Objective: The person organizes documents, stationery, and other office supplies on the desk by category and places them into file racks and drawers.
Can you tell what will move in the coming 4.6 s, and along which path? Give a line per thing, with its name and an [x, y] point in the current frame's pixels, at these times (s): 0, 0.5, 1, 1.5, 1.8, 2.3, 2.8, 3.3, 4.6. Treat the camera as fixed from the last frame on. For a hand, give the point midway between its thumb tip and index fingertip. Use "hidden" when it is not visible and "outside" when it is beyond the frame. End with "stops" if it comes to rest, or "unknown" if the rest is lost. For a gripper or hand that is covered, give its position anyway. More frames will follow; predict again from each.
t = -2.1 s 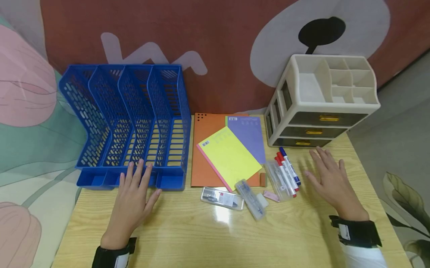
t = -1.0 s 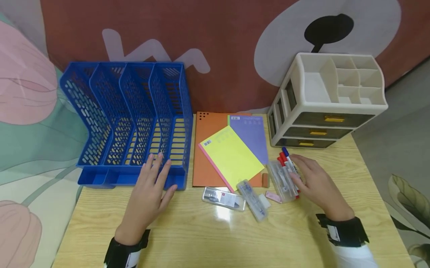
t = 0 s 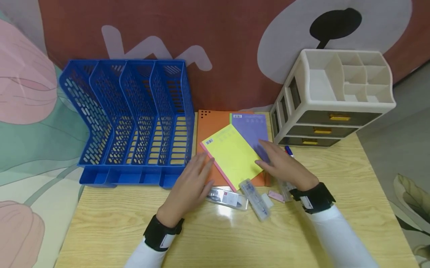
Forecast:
yellow notebook with pink spine: [232, 156] [232, 156] [233, 156] [234, 156] [235, 156] [235, 153] [232, 144] [230, 146] [232, 138]
left hand: [215, 171] [220, 169] [226, 173] [226, 171] [226, 169] [226, 165] [213, 143] [213, 144] [217, 144]
right hand: [259, 151] [253, 150] [251, 148] [251, 151] [252, 151] [248, 146] [249, 142] [249, 142] [256, 134]

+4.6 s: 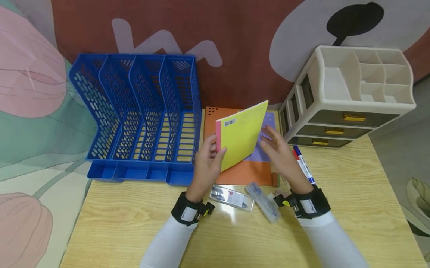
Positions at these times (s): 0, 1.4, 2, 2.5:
yellow notebook with pink spine: [241, 136] [243, 151] [233, 148] [221, 145]
left hand: [226, 142] [213, 141] [214, 140] [206, 140]
right hand: [266, 133] [265, 148] [257, 145] [248, 143]

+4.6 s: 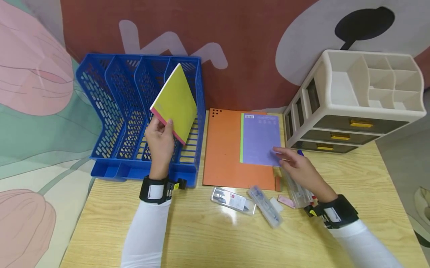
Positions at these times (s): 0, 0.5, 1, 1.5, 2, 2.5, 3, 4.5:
yellow notebook with pink spine: [175, 104] [184, 106] [191, 105] [196, 110] [195, 109] [196, 113] stops
left hand: [171, 116] [182, 118] [191, 119] [196, 114] [196, 112] [196, 112] [202, 122] [255, 147]
right hand: [279, 155] [277, 153] [275, 153] [273, 155] [271, 157] [273, 153] [272, 147] [270, 150]

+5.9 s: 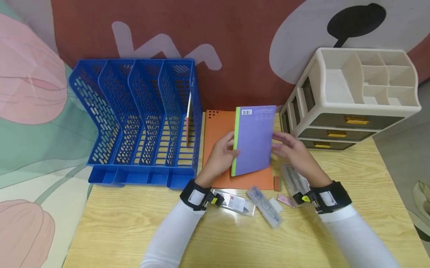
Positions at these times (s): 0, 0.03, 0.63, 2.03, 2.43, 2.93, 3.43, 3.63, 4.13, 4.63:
purple notebook with green spine: [253, 140] [253, 140] [274, 142] [251, 143] [242, 141] [226, 148] [190, 137] [167, 131] [118, 121] [123, 111]
left hand: [243, 141] [244, 141] [244, 153] [217, 137] [224, 140] [217, 146] [184, 147] [163, 145] [119, 139] [123, 127]
right hand: [276, 139] [276, 138] [289, 134] [278, 147] [270, 146] [256, 150] [261, 144] [270, 143] [284, 143] [291, 146]

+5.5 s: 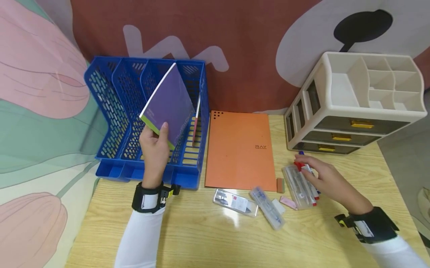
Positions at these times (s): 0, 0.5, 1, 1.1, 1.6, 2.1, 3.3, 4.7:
purple notebook with green spine: [169, 106] [175, 103] [188, 103] [189, 103] [192, 110] [195, 114] [196, 120] [196, 120]
left hand: [166, 119] [173, 113] [186, 112] [187, 112] [192, 114] [195, 117] [223, 153] [225, 152]
right hand: [299, 167] [302, 168] [307, 170] [307, 171] [308, 171] [311, 171] [287, 154] [273, 150]

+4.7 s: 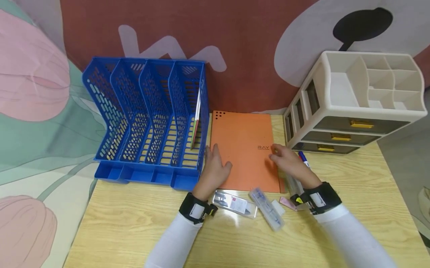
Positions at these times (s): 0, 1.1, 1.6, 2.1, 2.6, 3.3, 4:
orange folder: [243, 150] [244, 150] [245, 150] [245, 149] [248, 140] [245, 140] [231, 141]
left hand: [224, 153] [217, 145] [221, 140] [224, 136] [223, 134] [222, 139] [215, 154]
right hand: [273, 150] [274, 150] [274, 151] [275, 150] [276, 143] [278, 141] [268, 140]

